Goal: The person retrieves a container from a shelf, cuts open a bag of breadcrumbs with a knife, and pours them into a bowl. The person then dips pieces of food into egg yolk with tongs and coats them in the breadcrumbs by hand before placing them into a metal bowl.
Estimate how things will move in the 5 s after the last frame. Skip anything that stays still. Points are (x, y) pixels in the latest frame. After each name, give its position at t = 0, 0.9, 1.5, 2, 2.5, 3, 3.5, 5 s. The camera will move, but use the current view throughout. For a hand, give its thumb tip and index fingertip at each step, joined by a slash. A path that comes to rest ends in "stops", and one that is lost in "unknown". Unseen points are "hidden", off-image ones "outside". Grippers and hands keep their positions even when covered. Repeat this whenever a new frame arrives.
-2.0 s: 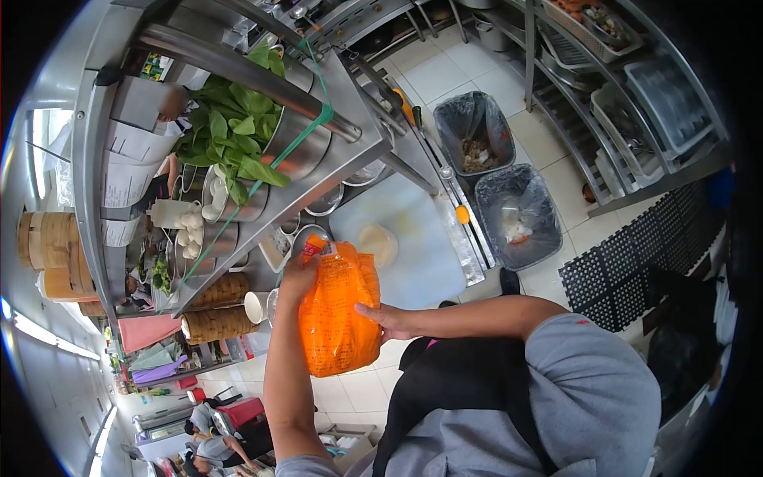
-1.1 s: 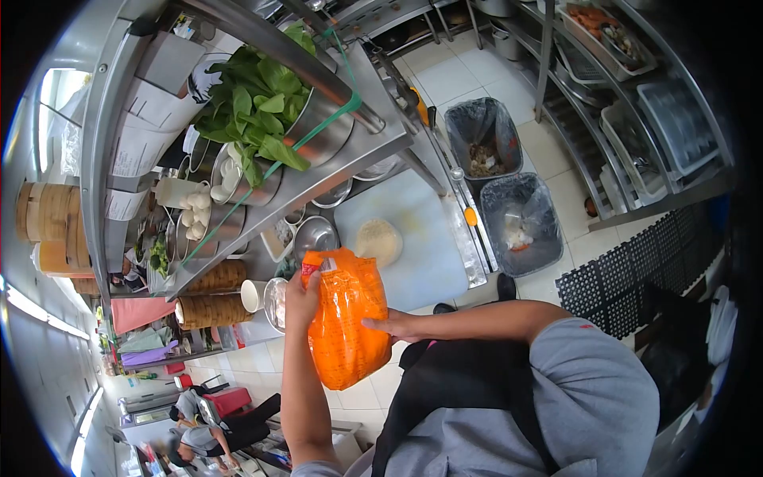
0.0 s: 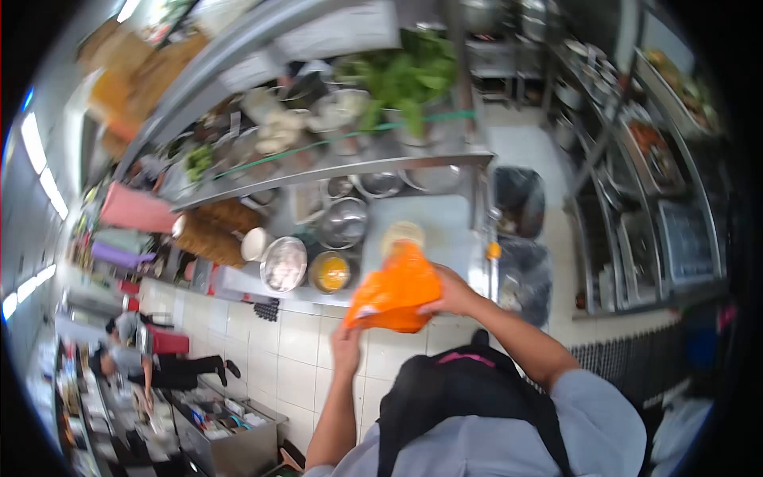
orange plastic breadcrumb bag: (396, 292) (241, 374) (181, 344) (173, 278) (184, 259) stops
clear bowl of breadcrumbs: (403, 237) (403, 237) (403, 237) (403, 237) (403, 237) (403, 237) (403, 237) (383, 270)
left hand: (358, 320)/(361, 312) (219, 387)/(223, 382) (165, 352)/(166, 349) (161, 283)/(164, 281) (177, 265)/(176, 262) (188, 276)/(186, 273) (240, 314)/(242, 312) (327, 229)/(321, 229)
right hand: (420, 311)/(417, 258) (290, 345)/(292, 336) (197, 286)/(202, 291) (196, 278)/(201, 283) (205, 286)/(207, 294) (208, 306)/(215, 306) (276, 322)/(281, 320) (399, 276)/(412, 261)

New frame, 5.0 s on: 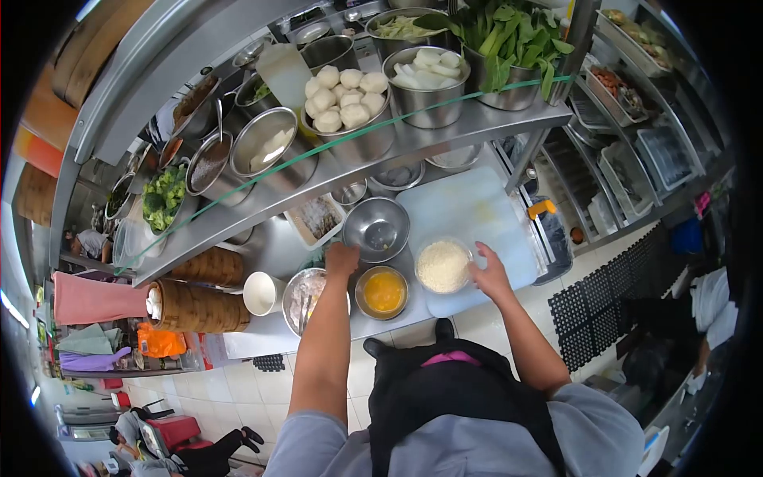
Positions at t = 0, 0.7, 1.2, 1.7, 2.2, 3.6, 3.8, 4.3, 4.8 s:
steel bowl with small handle: (377, 229) (512, 217) (552, 247) (547, 237) (650, 221) (503, 225) stops
green cleaning cloth: (329, 253) (329, 253) (360, 246) (560, 208) (605, 220) (449, 202) stops
small metal tongs: (304, 310) hidden hidden hidden hidden (304, 313) (307, 308) (299, 297) (302, 295)
left hand: (353, 243)/(343, 247) (325, 246)/(305, 240) (355, 242)/(345, 231) (553, 216)/(568, 201) (609, 204)/(621, 203) (297, 329)/(293, 321) (309, 321)/(302, 317) (294, 314)/(290, 302) (316, 304)/(312, 299)
right hand: (474, 264)/(477, 244) (527, 248)/(518, 241) (557, 275)/(549, 264) (547, 257)/(546, 238) (644, 249)/(671, 233) (521, 239)/(524, 223) (522, 232)/(524, 232) (538, 241)/(538, 238) (536, 245)/(537, 237)

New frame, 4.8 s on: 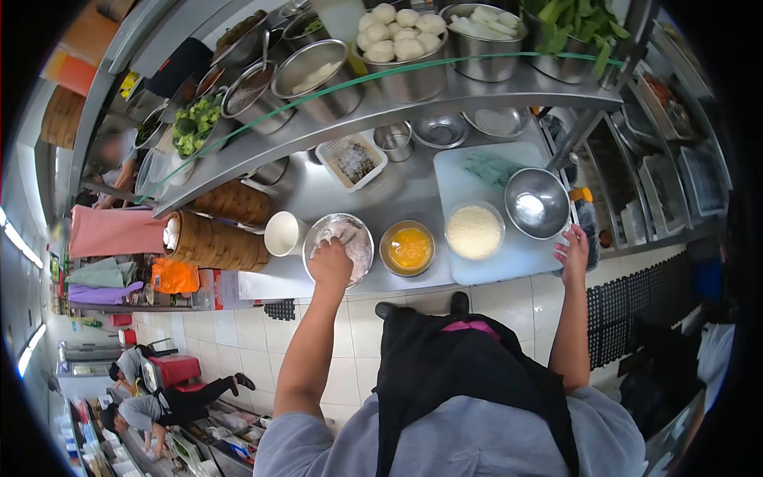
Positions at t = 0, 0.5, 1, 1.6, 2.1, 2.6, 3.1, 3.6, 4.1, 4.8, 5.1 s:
small metal tongs: (326, 239) (331, 239) (306, 235) (330, 227) (327, 233) (386, 248) (405, 253) stops
piece of raw meat: hidden hidden hidden hidden hidden (403, 237) (416, 246) stops
left hand: (338, 250)/(335, 244) (327, 240)/(324, 240) (297, 238)/(295, 232) (331, 229)/(328, 235) (320, 239)/(325, 242) (376, 255)/(375, 247) (399, 258)/(398, 248) (399, 258)/(395, 254) stops
right hand: (569, 230)/(571, 223) (572, 238)/(570, 232) (568, 246)/(568, 240) (568, 238)/(566, 233) (569, 239)/(567, 234) (564, 235)/(564, 230) (557, 250)/(559, 242) (552, 248)/(554, 240) (552, 225)/(563, 218) (537, 231)/(551, 223) (550, 239)/(563, 230)

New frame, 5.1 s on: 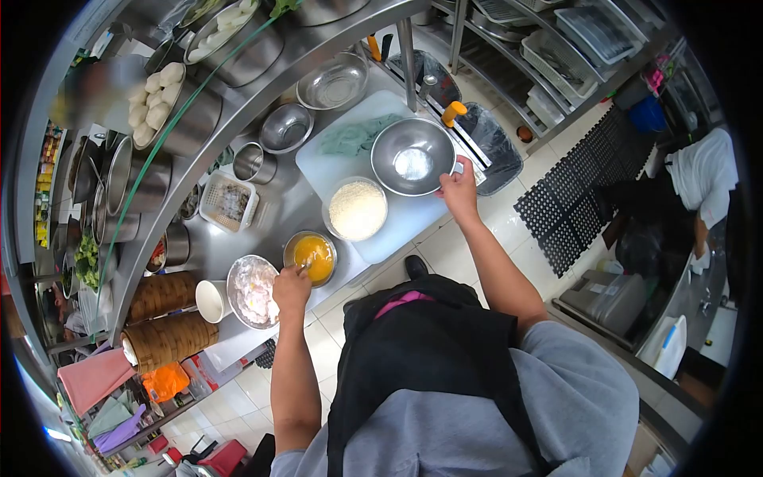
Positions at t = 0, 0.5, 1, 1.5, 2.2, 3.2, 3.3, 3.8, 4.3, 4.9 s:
steel bowl with small handle: (412, 157) (397, 148) stops
small metal tongs: (305, 266) (302, 267) (263, 279) (286, 278) (288, 266) (276, 267) (279, 270) (240, 292) (257, 284) (269, 269)
piece of raw meat: (312, 255) (309, 256) (284, 256) (302, 261) (307, 245) (298, 244) (300, 250) (260, 252) (272, 245) (281, 241)
left hand: (304, 271)/(299, 267) (300, 272)/(297, 267) (264, 282)/(260, 275) (284, 282)/(281, 276) (286, 271)/(283, 265) (273, 274)/(269, 265) (279, 276)/(274, 268) (243, 294)/(237, 288) (258, 283)/(255, 277) (272, 270)/(268, 266)
right hand: (441, 173)/(452, 156) (436, 171)/(444, 163) (399, 209)/(399, 213) (332, 276)/(338, 281) (312, 284)/(317, 285) (318, 291)/(326, 297) (353, 264)/(354, 269) (420, 165)/(424, 184) (429, 181)/(429, 195) (423, 187)/(419, 192)

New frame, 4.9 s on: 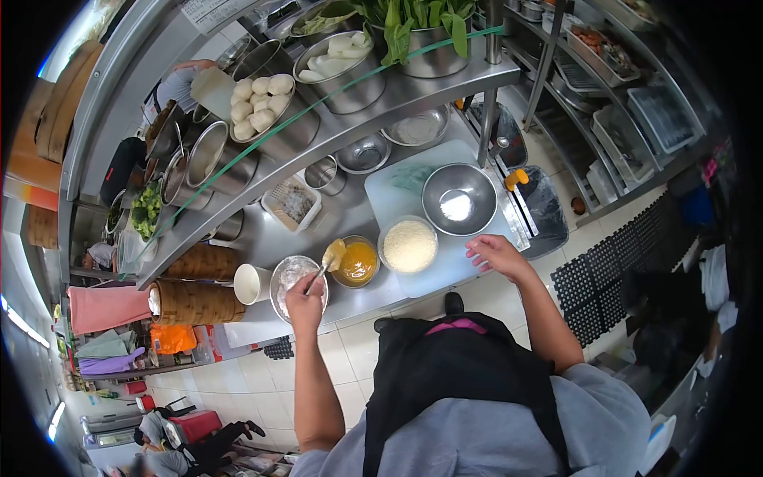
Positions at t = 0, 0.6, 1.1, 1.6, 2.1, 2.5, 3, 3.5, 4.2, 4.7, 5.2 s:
small metal tongs: (318, 275) (396, 265) (289, 307) stops
piece of raw meat: (334, 253) (409, 244) (407, 246) (407, 246) (407, 246) (407, 246) (407, 246) (407, 246) (407, 246) hidden hidden
left hand: (321, 277)/(317, 272) (397, 278)/(386, 261) (291, 314)/(284, 312) (299, 317)/(289, 313) stops
right hand: (473, 243)/(468, 246) (433, 241)/(432, 234) (412, 245)/(414, 221) (409, 239)/(399, 222) (394, 247)/(399, 245) (400, 260)/(395, 239) (402, 239)/(396, 225) (398, 250)/(402, 249) (411, 242)/(406, 234) (404, 246)/(402, 236) (398, 247)/(401, 242)

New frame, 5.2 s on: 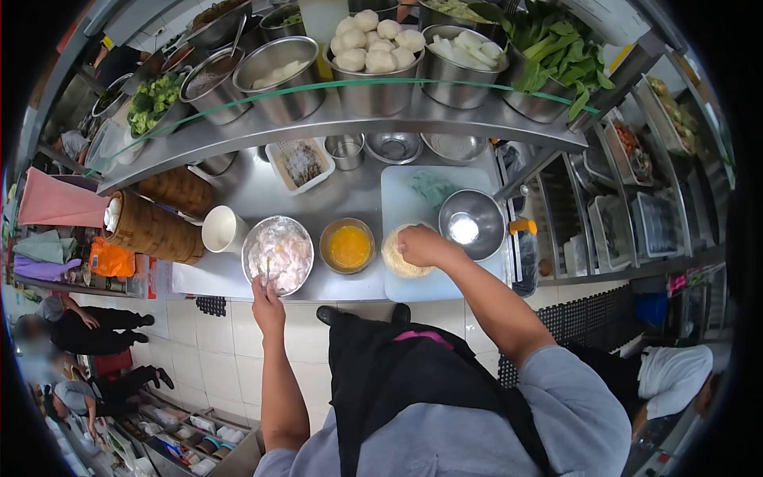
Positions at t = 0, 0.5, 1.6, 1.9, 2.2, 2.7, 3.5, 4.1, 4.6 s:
right hand: (404, 248)/(406, 244) (407, 261)/(408, 253) (419, 238)/(419, 233) (412, 251)/(412, 253) (404, 249)/(404, 249) (412, 252)/(416, 241) (407, 249)/(409, 251) (403, 253)/(414, 232) (425, 232)/(429, 223)

